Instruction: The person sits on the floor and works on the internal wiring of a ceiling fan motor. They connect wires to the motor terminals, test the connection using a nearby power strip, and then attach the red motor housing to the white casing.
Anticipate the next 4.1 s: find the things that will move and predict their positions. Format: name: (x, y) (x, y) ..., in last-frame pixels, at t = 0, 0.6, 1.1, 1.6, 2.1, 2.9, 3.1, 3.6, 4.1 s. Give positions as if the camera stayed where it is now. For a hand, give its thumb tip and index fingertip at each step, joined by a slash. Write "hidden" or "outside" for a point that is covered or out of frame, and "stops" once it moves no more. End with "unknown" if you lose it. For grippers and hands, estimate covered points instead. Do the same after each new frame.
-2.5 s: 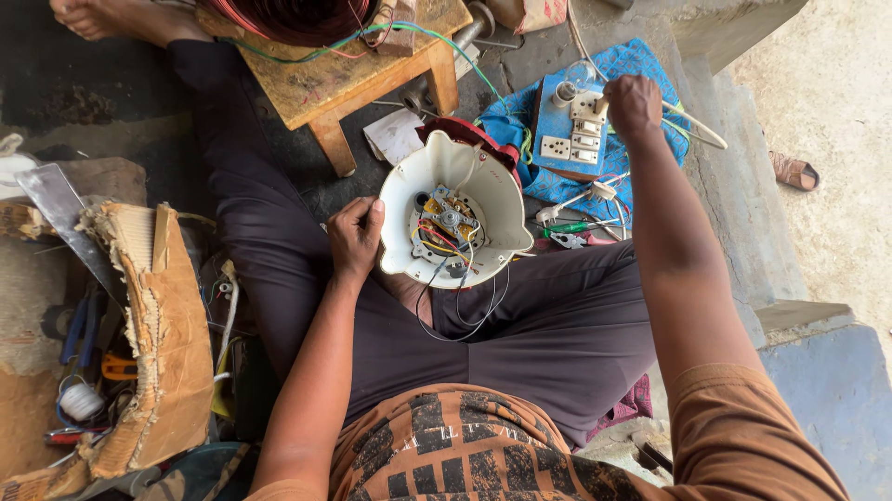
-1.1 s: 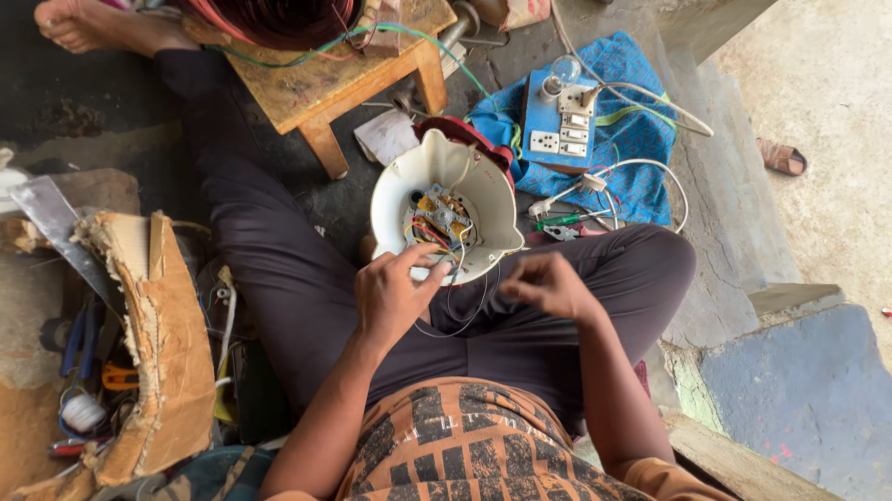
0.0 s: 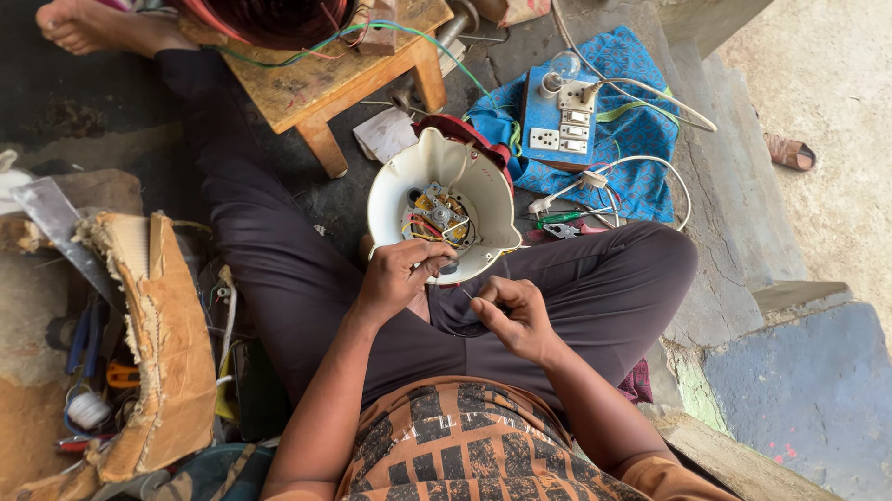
red round vented cover: (468, 132) (468, 132) (468, 132) (468, 132) (468, 132) (468, 132) (468, 132) (497, 135) (494, 152)
thin black test leads with white plug: (474, 295) (465, 314) (468, 351) (468, 352) (469, 353) (467, 355) (466, 353) (469, 361) (469, 361)
left hand: (446, 262)/(450, 249) (432, 233)/(438, 226) (429, 240)/(432, 223) (429, 227)/(429, 212) (436, 237)/(435, 228) (427, 224)/(430, 216) (423, 225)/(427, 213) (423, 199)/(415, 174) (426, 172)/(420, 146)
right hand: (473, 298)/(492, 311) (436, 324)/(460, 328) (445, 318)/(452, 305) (451, 233)/(451, 223) (449, 237)/(447, 228) (479, 202)/(484, 189) (496, 164)/(521, 135) (482, 196)/(474, 172) (490, 224)/(529, 182)

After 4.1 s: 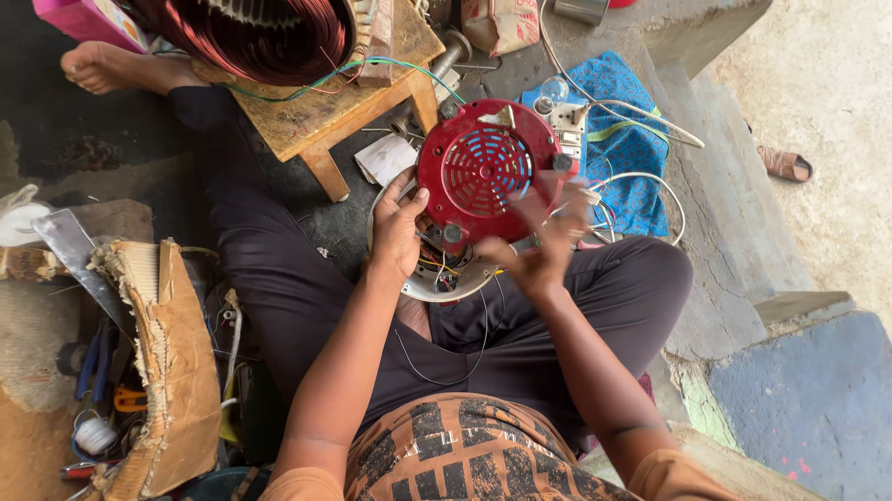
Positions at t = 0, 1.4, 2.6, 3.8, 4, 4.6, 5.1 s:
red round vented cover: (488, 170) (478, 136) (440, 275) (450, 228) (454, 227) (441, 272) (411, 220)
left hand: (425, 191)/(418, 166) (444, 198)/(431, 175) (413, 286)/(446, 276) (390, 244)/(407, 241) (407, 238)/(426, 236) (378, 315)/(386, 271) (361, 214)/(358, 199)
right hand: (486, 238)/(521, 197) (550, 124)/(546, 87) (475, 345)/(451, 328) (519, 235)/(529, 209) (521, 236)/(529, 213) (491, 336)/(479, 330) (426, 328)/(401, 313)

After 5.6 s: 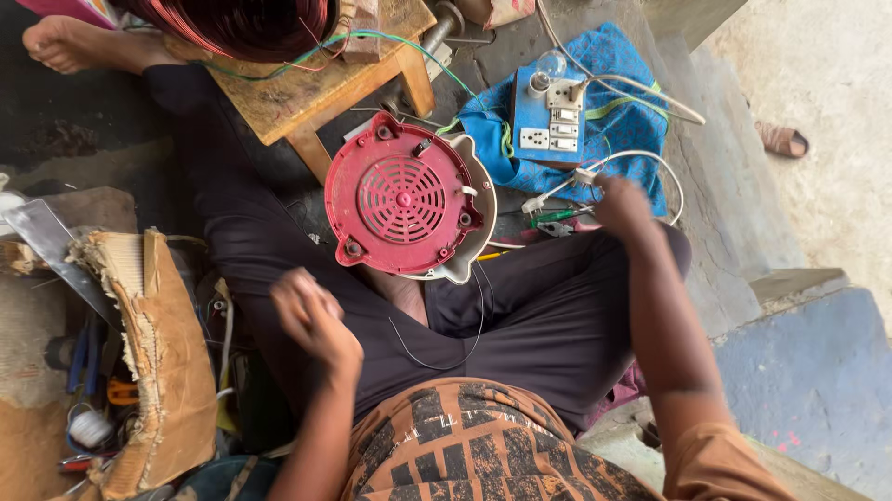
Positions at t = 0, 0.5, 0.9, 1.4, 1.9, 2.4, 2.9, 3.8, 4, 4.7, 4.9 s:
thin black test leads with white plug: (466, 358) (608, 180) (735, 339) (733, 371) (785, 300) (515, 292) (520, 255) (515, 304) (512, 301) (493, 307) (528, 289)
left hand: (296, 279)/(307, 280) (549, 361)/(551, 341) (523, 289)/(576, 290) (501, 329)/(583, 349) (276, 306)/(317, 315) (374, 258)/(360, 223) (224, 246)/(243, 279) (364, 245)/(370, 242) (365, 248)/(371, 247) (374, 244)/(380, 250) (399, 256)/(410, 266)
right hand: (592, 202)/(593, 177) (587, 186)/(601, 160) (685, 293)/(717, 278) (747, 316)/(743, 298) outside/(877, 275) (582, 150)/(595, 114) (640, 99)/(660, 93) (556, 151)/(549, 126) (554, 151)/(543, 129) (491, 221)/(485, 216) (428, 258)/(416, 249)

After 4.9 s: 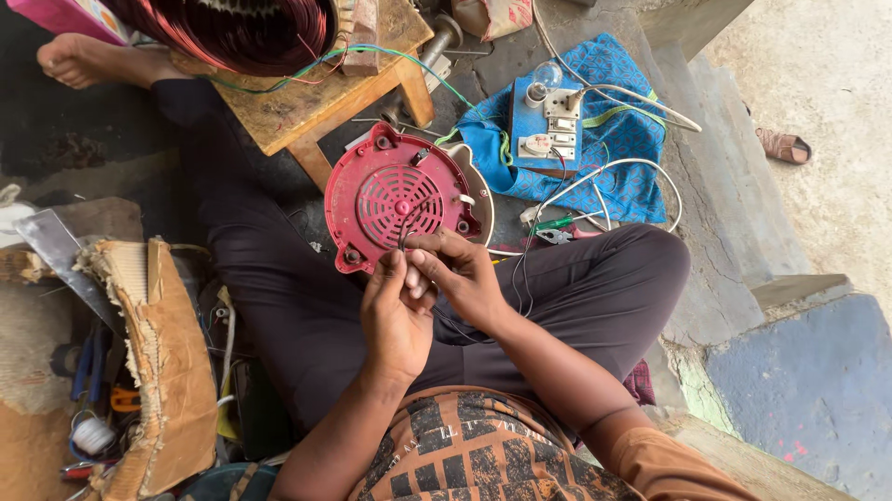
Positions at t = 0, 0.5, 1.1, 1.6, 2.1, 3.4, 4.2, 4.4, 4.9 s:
thin black test leads with white plug: (519, 285) (454, 295) (460, 302) (479, 274) (483, 279) (508, 253) (498, 297) (493, 289) (557, 219)
left hand: (391, 255)/(401, 265) (350, 265)/(349, 267) (362, 260)/(358, 269) (356, 185)/(347, 192) (363, 184)/(356, 190) (417, 236)/(437, 236) (352, 253)/(370, 257) (344, 258)/(361, 258) (468, 280)/(480, 284)
right hand: (419, 256)/(407, 248) (497, 236)/(488, 236) (481, 241)/(478, 235) (472, 161)/(470, 157) (468, 165)/(468, 160) (436, 263)/(433, 244) (531, 152)/(523, 128) (535, 148)/(515, 132) (639, 120)/(641, 99)

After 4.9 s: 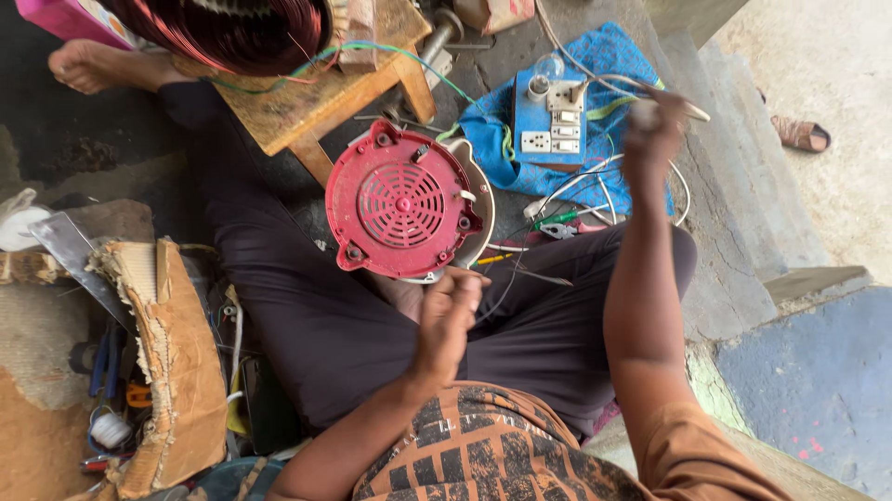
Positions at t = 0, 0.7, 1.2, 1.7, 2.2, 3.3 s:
white motor casing with wiring: (475, 209) (475, 209) (475, 209) (472, 219) (410, 208) (416, 211)
red round vented cover: (401, 202) (401, 202) (401, 202) (404, 204) (489, 254) (496, 259)
thin black test leads with white plug: (557, 216) (669, 178) (578, 158) (574, 171) stops
left hand: (466, 277)/(478, 282) (560, 276)/(557, 256) (369, 250)/(321, 238) (365, 238)/(349, 223) (472, 302)/(479, 294) (445, 276)/(395, 240)
right hand: (644, 113)/(645, 93) (745, 136)/(774, 113) (573, 154)/(576, 137) (486, 172)/(483, 160) (508, 171)/(492, 178) (505, 199)/(509, 189)

